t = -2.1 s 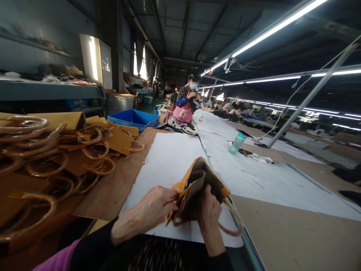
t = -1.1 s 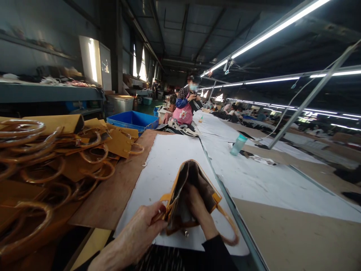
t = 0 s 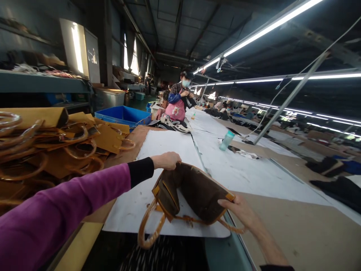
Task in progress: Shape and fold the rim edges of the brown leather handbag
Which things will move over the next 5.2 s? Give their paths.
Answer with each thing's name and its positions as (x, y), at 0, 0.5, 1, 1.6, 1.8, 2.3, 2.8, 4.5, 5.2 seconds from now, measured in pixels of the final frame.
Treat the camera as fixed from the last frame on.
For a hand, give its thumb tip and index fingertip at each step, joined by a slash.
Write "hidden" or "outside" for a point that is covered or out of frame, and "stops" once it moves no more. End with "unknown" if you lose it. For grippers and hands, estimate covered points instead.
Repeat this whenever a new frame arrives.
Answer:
tan leather handbag with brown lining: (191, 194) (197, 196) (198, 196) (197, 196) (196, 194) (197, 195) (195, 196) (197, 201) (200, 198)
left hand: (171, 167)/(178, 168) (196, 170)/(207, 169) (203, 178)/(205, 178) (203, 173)/(203, 174) (202, 172)/(203, 173) (202, 171)/(203, 173) (202, 171)/(203, 173) (203, 168)/(205, 171) (191, 166)/(195, 167)

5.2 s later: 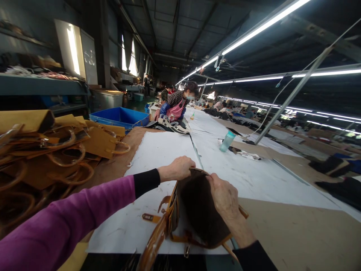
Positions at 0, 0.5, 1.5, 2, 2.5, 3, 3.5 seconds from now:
tan leather handbag with brown lining: (197, 209) (199, 208) (198, 212) (203, 229) (197, 231) (193, 233) (196, 236)
left hand: (188, 173)/(193, 173) (194, 172)/(194, 172) (196, 171)/(194, 175) (197, 199)/(202, 175) (179, 190)/(182, 188) (188, 189)/(193, 187) (199, 189)/(203, 189)
right hand: (209, 178)/(211, 181) (205, 172)/(204, 175) (201, 173)/(200, 176) (233, 197)/(232, 204) (229, 199)/(232, 210) (218, 196)/(218, 202) (218, 197)/(218, 202)

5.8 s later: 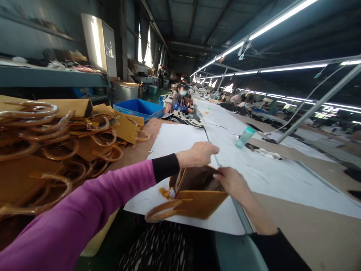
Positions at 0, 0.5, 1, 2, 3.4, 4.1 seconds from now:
tan leather handbag with brown lining: (199, 193) (200, 185) (200, 184) stops
left hand: (210, 158)/(215, 157) (196, 161)/(198, 155) (199, 161)/(199, 162) (198, 160)/(193, 165) (189, 157)/(188, 158) (184, 157)/(185, 159)
right hand: (220, 173)/(218, 174) (217, 173)/(218, 179) (210, 165)/(206, 168) (200, 162)/(207, 168) (201, 162)/(205, 169) (216, 172)/(218, 179)

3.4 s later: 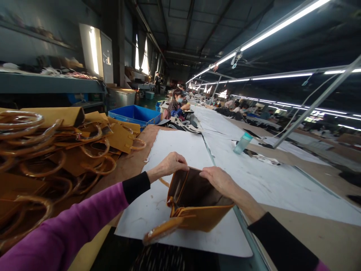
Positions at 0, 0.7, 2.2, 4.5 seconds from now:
tan leather handbag with brown lining: (197, 200) (198, 200) (222, 222) (191, 199)
left hand: (189, 169)/(187, 170) (183, 169)/(184, 171) (190, 179)/(189, 169) unknown
right hand: (202, 174)/(206, 182) (218, 186)/(220, 194) (255, 203)/(255, 189) (218, 192)/(213, 187)

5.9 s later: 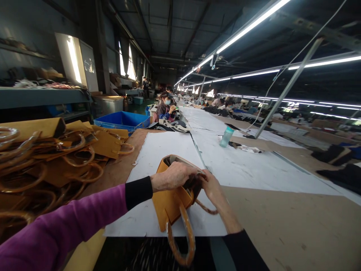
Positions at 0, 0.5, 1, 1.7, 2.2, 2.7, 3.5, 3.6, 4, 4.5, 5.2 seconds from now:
tan leather handbag with brown lining: (176, 194) (176, 195) (176, 195) (174, 191) (173, 190) (173, 189) (174, 189) (178, 189) (183, 191) (184, 193) (181, 191)
left hand: (186, 175)/(193, 178) (186, 175)/(201, 174) (187, 177)/(194, 181) (185, 168)/(183, 172) (185, 167)/(183, 169) (184, 166)/(182, 169) (176, 170)/(181, 156) (166, 168)/(177, 155) (166, 165)/(179, 162) (183, 166)/(183, 168) (184, 162)/(184, 167)
right hand: (199, 177)/(196, 176) (198, 177)/(197, 177) (199, 177)/(196, 176) (195, 176)/(193, 177) (193, 174)/(192, 175) (193, 171)/(190, 172) (193, 169)/(190, 173) (196, 171)/(195, 175) (205, 176)/(203, 179) (205, 177)/(204, 180) (197, 172)/(198, 174)

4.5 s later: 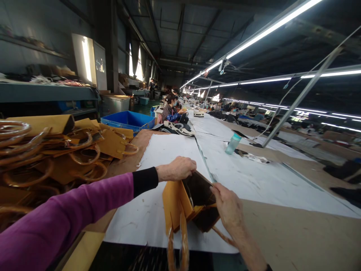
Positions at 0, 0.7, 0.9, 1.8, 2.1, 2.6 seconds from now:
right hand: (212, 187)/(210, 190) (204, 180)/(205, 182) (204, 178)/(205, 181) (204, 177)/(200, 181) (202, 176)/(201, 181) (210, 186)/(210, 184)

